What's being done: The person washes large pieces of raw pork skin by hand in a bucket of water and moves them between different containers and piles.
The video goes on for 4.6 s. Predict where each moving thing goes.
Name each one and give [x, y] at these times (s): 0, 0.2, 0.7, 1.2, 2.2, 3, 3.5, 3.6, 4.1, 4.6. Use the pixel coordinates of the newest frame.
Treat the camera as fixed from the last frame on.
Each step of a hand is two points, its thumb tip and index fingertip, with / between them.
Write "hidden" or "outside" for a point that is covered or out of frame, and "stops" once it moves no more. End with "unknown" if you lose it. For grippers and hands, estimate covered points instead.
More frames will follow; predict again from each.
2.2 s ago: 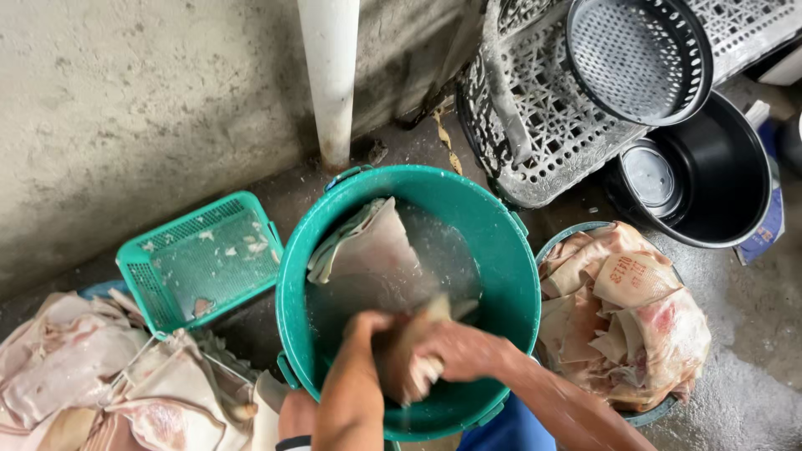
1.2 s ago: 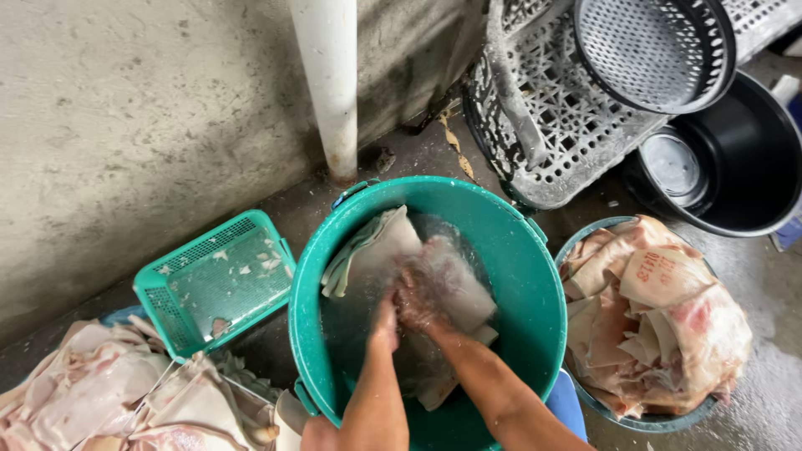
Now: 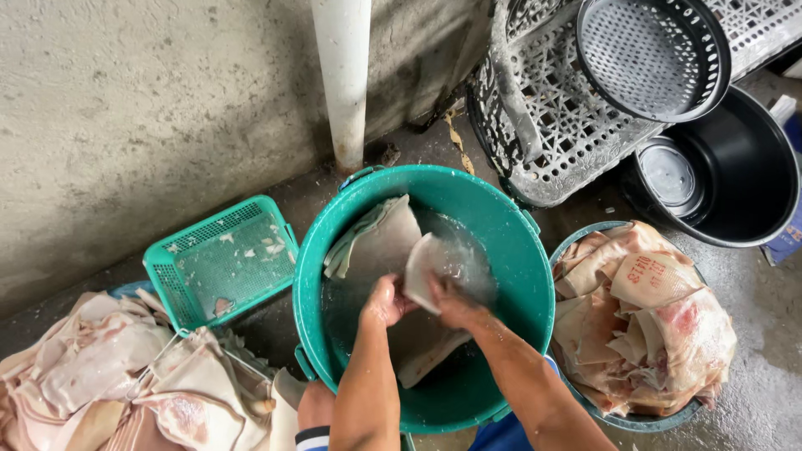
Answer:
pale folded pork skin sheets: [429, 301] [431, 321] [395, 277] [401, 295] [426, 310] [422, 298] [417, 316] [418, 315] [412, 316] [418, 324]
left hand: [398, 277]/[414, 278] [397, 278]/[400, 288] [383, 273]/[382, 273] [376, 292]/[370, 296] [420, 311]/[399, 308] [392, 333]/[376, 308] [386, 342]/[365, 316] [388, 344]/[371, 318] [385, 349]/[376, 337] [391, 353]/[384, 339]
right hand: [434, 320]/[427, 269] [458, 289]/[458, 281] [444, 324]/[454, 306] [432, 332]/[425, 329] [435, 303]/[448, 290] [461, 320]/[481, 298] [457, 329]/[476, 316] [459, 328]/[478, 312] [473, 331]/[486, 311] [471, 332]/[487, 317]

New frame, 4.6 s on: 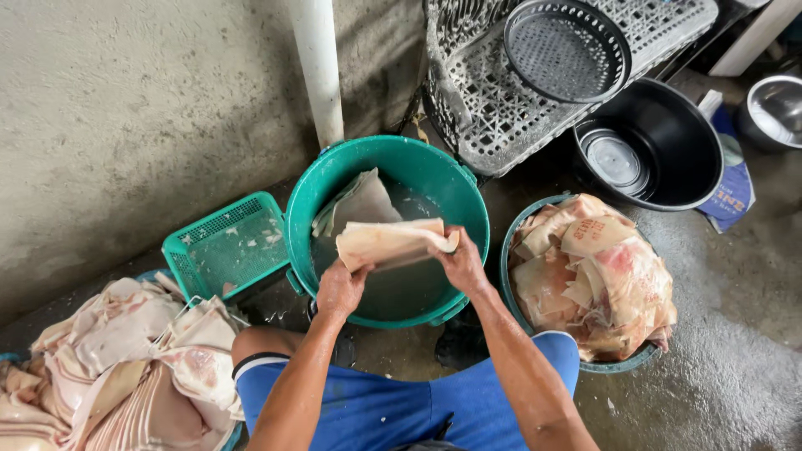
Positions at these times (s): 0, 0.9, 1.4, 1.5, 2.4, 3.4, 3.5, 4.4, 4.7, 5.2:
pale folded pork skin sheets: [391, 243] [403, 249] [402, 252] [403, 252] [405, 251] [407, 252] [407, 252] [405, 253] [405, 254] [557, 195]
left hand: [371, 264]/[366, 257] [378, 270]/[360, 255] [381, 270]/[364, 262] [381, 270]/[364, 262] [382, 270]/[356, 260] [383, 270]/[360, 258] [382, 271]/[358, 261] [382, 273]/[360, 262] [382, 273]/[369, 263] [543, 182]/[524, 171]
right hand: [434, 247]/[446, 236] [436, 254]/[447, 244] [438, 255]/[449, 243] [439, 255]/[450, 244] [439, 256]/[448, 245] [439, 257]/[450, 247] [439, 257]/[450, 246] [439, 258]/[449, 248] [440, 260]/[450, 249] [612, 212]/[635, 211]

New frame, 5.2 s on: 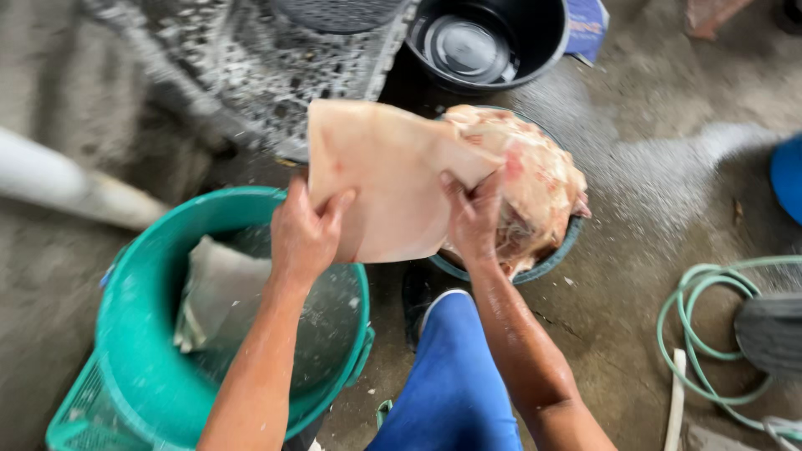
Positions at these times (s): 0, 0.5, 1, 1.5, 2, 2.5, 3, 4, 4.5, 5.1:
pale folded pork skin sheets: [388, 179] [522, 156] [510, 169] [533, 171] stops
red-stamped pork skin sheet: hidden hidden hidden hidden [213, 291] [221, 289] [219, 296] [208, 305] [219, 318] [270, 327]
left hand: [350, 194]/[325, 189] [508, 154]/[501, 118] [498, 189]/[496, 154] [380, 168]/[364, 143] [216, 312]/[186, 297] [219, 307]/[178, 302] [213, 317]/[200, 306] [191, 302]/[202, 303] [220, 298]/[227, 298] [228, 288]/[228, 282]
right hand: [446, 178]/[469, 163] [545, 152]/[560, 149] [515, 177]/[535, 174] [394, 163]/[407, 134] [231, 286]/[235, 246] [245, 276]/[248, 259] [244, 283]/[240, 270] [238, 292]/[230, 285] [248, 308]/[239, 309] [336, 317]/[324, 322]

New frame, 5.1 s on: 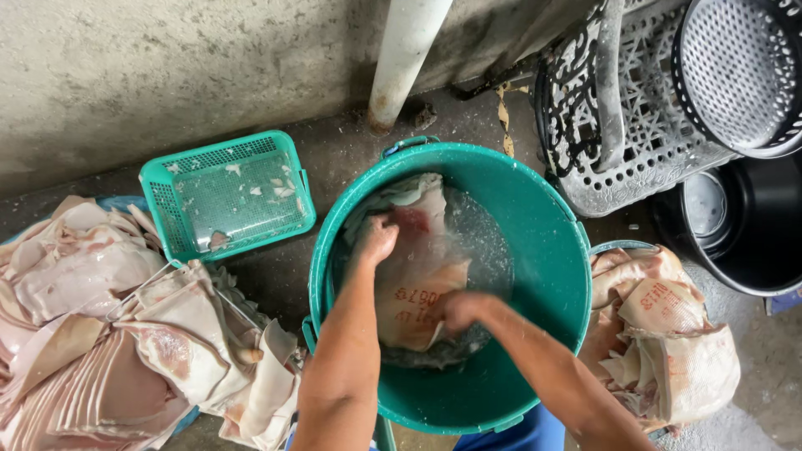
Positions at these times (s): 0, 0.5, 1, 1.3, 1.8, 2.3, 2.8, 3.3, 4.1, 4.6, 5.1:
red-stamped pork skin sheet: [420, 301] [418, 307] [446, 311] [434, 309] [434, 309] [434, 309] [434, 309] [434, 309] [433, 320] [442, 262] [429, 318]
stack of pork skin sheets with a red blotch: [401, 215] [401, 215] [401, 215] [399, 227] [399, 229] [417, 220] [426, 220] [428, 219] [420, 222] stops
left hand: [397, 225]/[397, 217] [394, 266]/[396, 271] [422, 273]/[408, 273] [371, 261]/[354, 257] [364, 245]/[354, 255] [368, 242]/[366, 249] [381, 240]/[381, 241] [390, 209]/[401, 217] [408, 302]/[392, 302] [386, 218]/[391, 220] [395, 307]/[378, 301]
right hand: [449, 331]/[430, 320] [402, 292]/[407, 279] [453, 269]/[468, 252] [421, 224]/[443, 199] [435, 226]/[443, 215] [455, 229]/[450, 225] [467, 230]/[460, 222] [466, 231]/[467, 226] [452, 284]/[459, 288] [479, 225]/[465, 225] [437, 316]/[436, 320]

